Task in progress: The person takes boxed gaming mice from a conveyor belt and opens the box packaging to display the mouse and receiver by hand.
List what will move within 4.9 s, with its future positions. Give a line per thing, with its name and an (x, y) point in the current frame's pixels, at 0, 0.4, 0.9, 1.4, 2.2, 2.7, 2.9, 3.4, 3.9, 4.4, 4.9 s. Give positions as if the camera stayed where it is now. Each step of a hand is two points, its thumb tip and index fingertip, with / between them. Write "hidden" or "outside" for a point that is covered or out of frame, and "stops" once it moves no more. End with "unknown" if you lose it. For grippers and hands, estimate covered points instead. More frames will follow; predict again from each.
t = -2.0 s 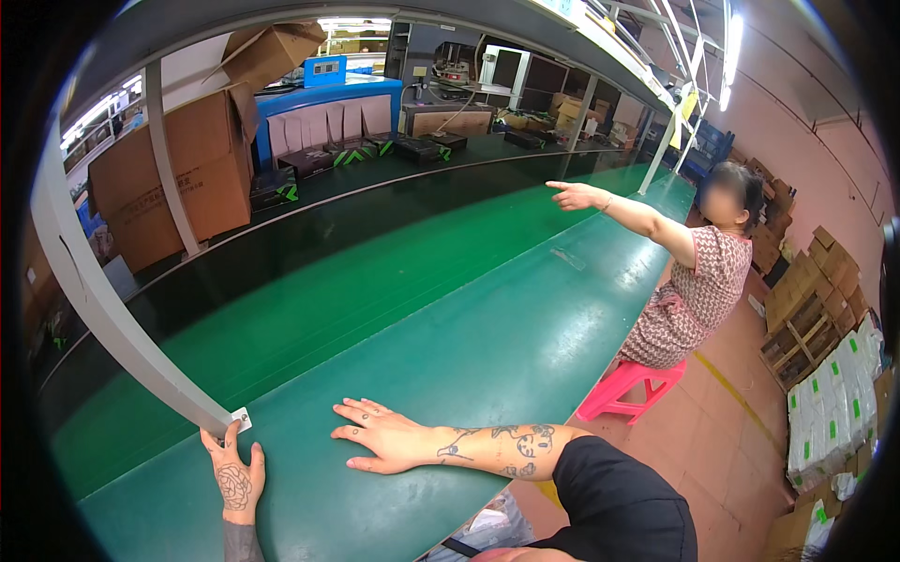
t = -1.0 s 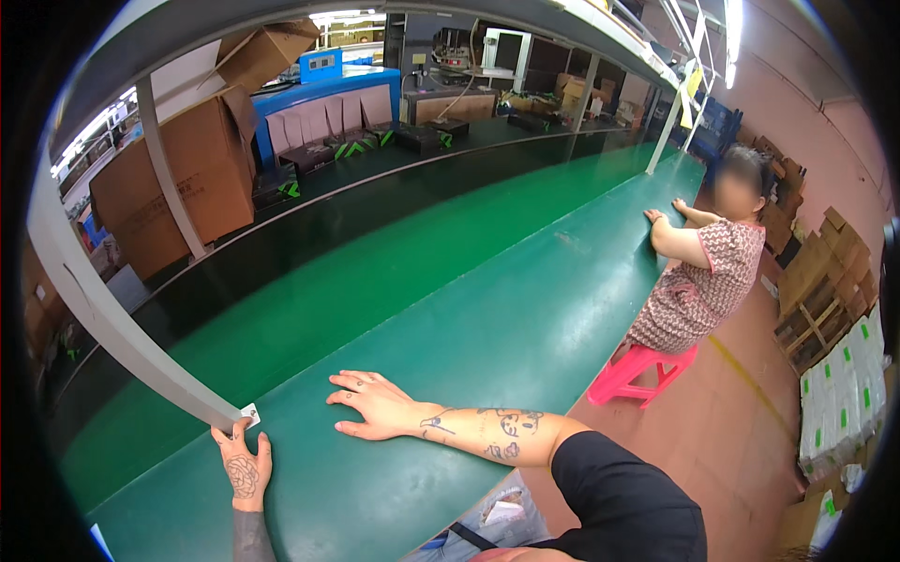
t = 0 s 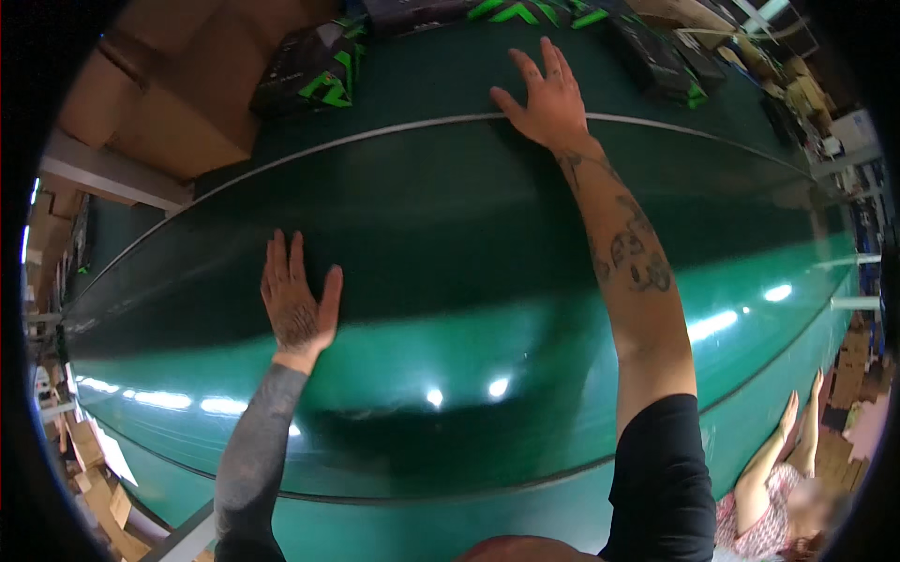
black and green gaming mouse box: (309, 70) (309, 70) (309, 70) (270, 87) (181, 381) (89, 409) stops
black and green gaming mouse box: (415, 11) (415, 11) (415, 11) (378, 72) (280, 328) (172, 304) (172, 304) (172, 304) hidden hidden hidden
black and green gaming mouse box: (517, 8) outside (547, 156) (531, 292) (531, 292) (439, 372) (291, 329) (146, 477) stops
black and green gaming mouse box: (588, 11) (588, 11) (588, 11) (570, 12) (319, 215) (319, 215) (319, 215) (319, 215) (140, 237) (94, 314) (94, 314)
black and green gaming mouse box: (658, 63) (658, 63) (658, 63) (658, 63) (689, 249) (548, 390) (436, 368) (351, 405) (167, 350) (210, 262) (121, 383)
left hand: (332, 270)/(293, 235) (333, 304)/(295, 261) (259, 275)/(245, 250) (380, 32)/(351, 14) (216, 308)/(198, 284) (483, 494)/(474, 461) (324, 417)/(287, 385) (296, 519)/(284, 512) (299, 513)/(284, 503) (302, 517)/(289, 509) (313, 511)/(300, 501)
right hand: (496, 94)/(512, 50) (440, 38)/outside (590, 262)/(550, 174) (585, 33)/(606, 7) (666, 298)/(663, 216) (476, 266)/(475, 191) (297, 274)/(308, 204) (441, 356)/(477, 306) (200, 294)/(216, 279) (258, 161)/(294, 99) (157, 319)/(163, 313)

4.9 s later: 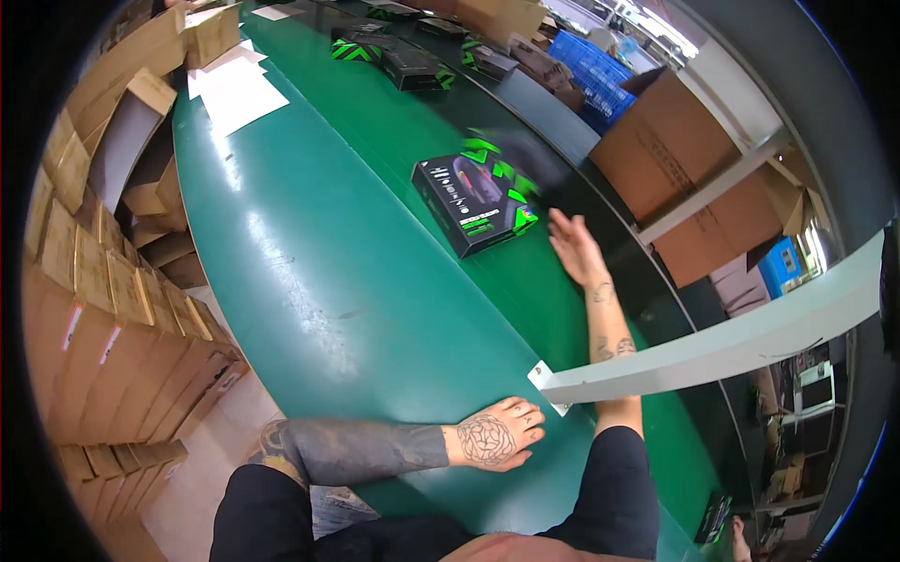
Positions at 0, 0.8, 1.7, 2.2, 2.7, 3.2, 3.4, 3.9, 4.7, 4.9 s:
black and green gaming mouse box: (509, 155) (440, 100) (440, 100) (440, 100) hidden hidden hidden hidden hidden hidden
black and green gaming mouse box: (756, 411) (756, 411) (756, 411) (756, 411) (756, 411) (756, 411) (756, 411) (756, 411) (756, 411) (709, 500)
black and green gaming mouse box: (714, 517) (714, 517) (714, 517) (714, 517) (714, 517) (714, 517) (714, 517) (714, 517) (714, 517) (693, 492)
left hand: (525, 453)/(538, 435) (545, 490)/(565, 484) unknown
right hand: (575, 217)/(555, 212) (580, 453)/(608, 437) (588, 447)/(614, 433) (586, 448)/(612, 436) (609, 427)/(630, 413) (604, 462)/(633, 444) (580, 448)/(609, 430) (573, 454)/(601, 435) (693, 498)/(697, 498) (716, 519)/(712, 538)

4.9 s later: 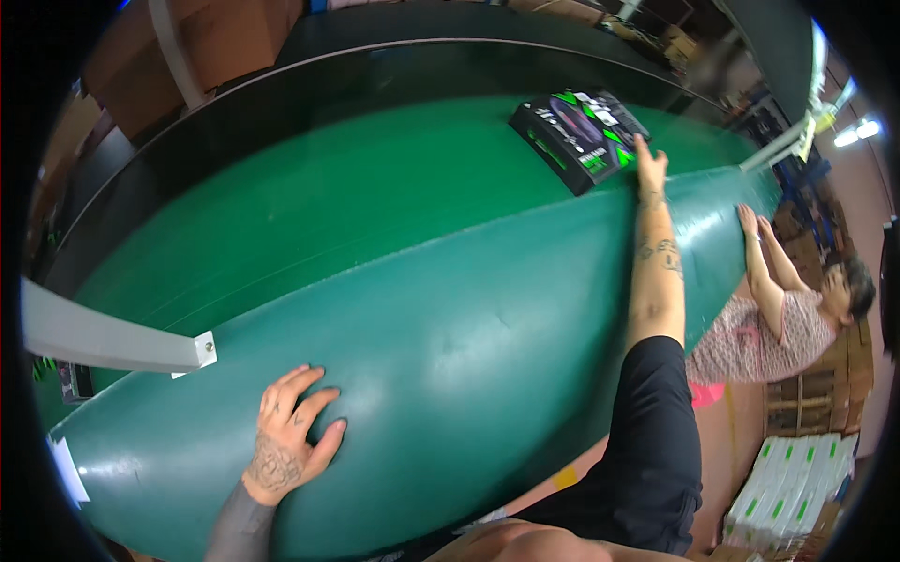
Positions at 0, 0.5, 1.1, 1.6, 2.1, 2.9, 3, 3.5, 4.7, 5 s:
black and green gaming mouse box: (613, 121) (561, 116) (342, 163) (421, 398) (360, 393) (327, 409) (323, 416) (329, 378) (262, 172) (262, 172)
black and green gaming mouse box: (565, 142) (494, 147) (177, 272) (177, 272) (177, 272) (177, 272) (177, 272) (177, 272) (163, 236) hidden
left hand: (334, 424)/(331, 394) (331, 422)/(322, 397) (317, 350)/(281, 314) (334, 375)/(297, 306) (344, 372)/(308, 317) (72, 444)/(146, 468) unknown
right hand: (634, 134)/(659, 150) (585, 126)/(598, 127) (371, 196)/(400, 140) (396, 315)/(383, 283) (421, 315)/(407, 278) (402, 388)/(395, 284) (399, 400)/(390, 296) (374, 348)/(393, 281) (316, 305)/(316, 254) (331, 311)/(328, 264)

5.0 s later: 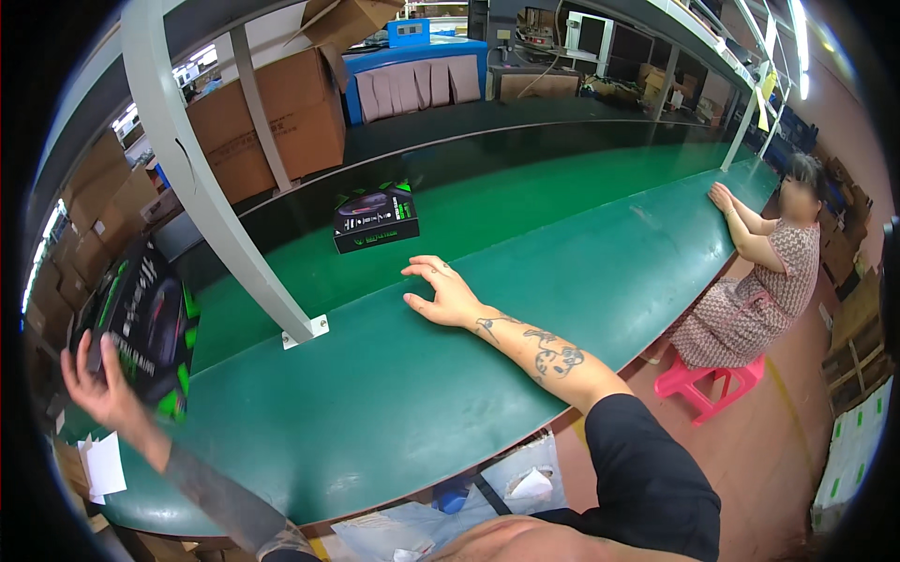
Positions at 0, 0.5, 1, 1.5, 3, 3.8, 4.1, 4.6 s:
black and green gaming mouse box: (141, 330) (359, 334) (378, 320) (372, 329) (166, 326) stops
left hand: (111, 334)/(82, 335) (354, 300)/(345, 249) (295, 272)/(308, 268) (237, 267)/(285, 310) (309, 353)/(289, 328) (305, 344)/(285, 333) (307, 344)/(285, 337) (307, 340)/(289, 330)
right hand: (410, 302)/(408, 273) (385, 359)/(382, 298) (423, 286)/(399, 276) (420, 309)/(413, 266) (391, 349)/(388, 345) (402, 346)/(404, 344) stops

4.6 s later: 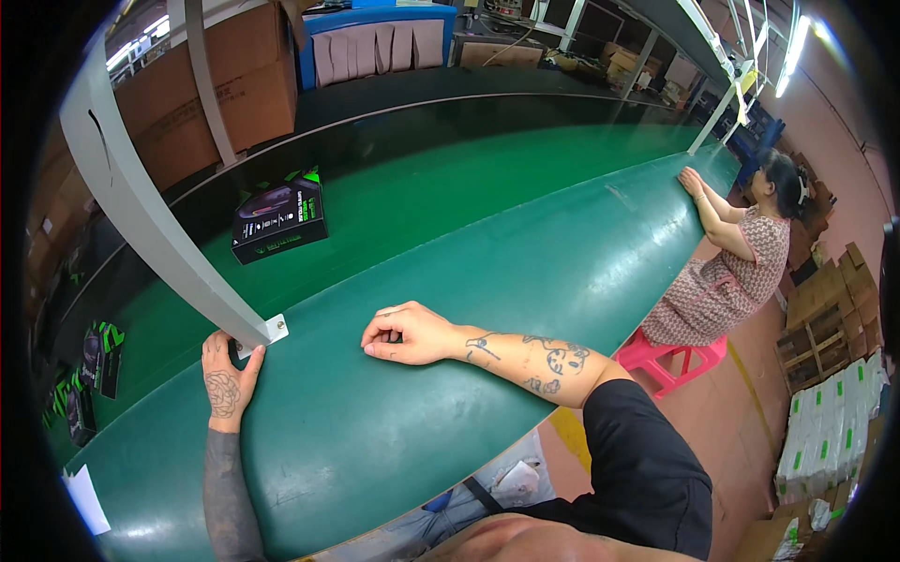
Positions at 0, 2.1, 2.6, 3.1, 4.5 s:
left hand: (256, 347)/(235, 337) (239, 339)/(232, 331) (240, 342)/(234, 328) (250, 336)/(241, 336) (238, 355)/(230, 349)

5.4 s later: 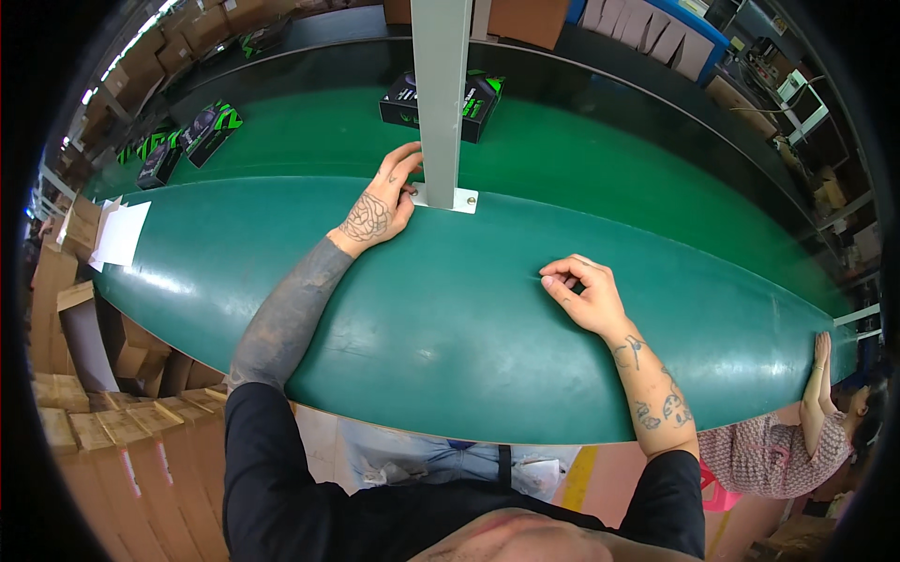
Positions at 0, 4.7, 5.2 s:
left hand: (402, 191)/(425, 150) (382, 190)/(399, 174) (403, 193)/(404, 178)

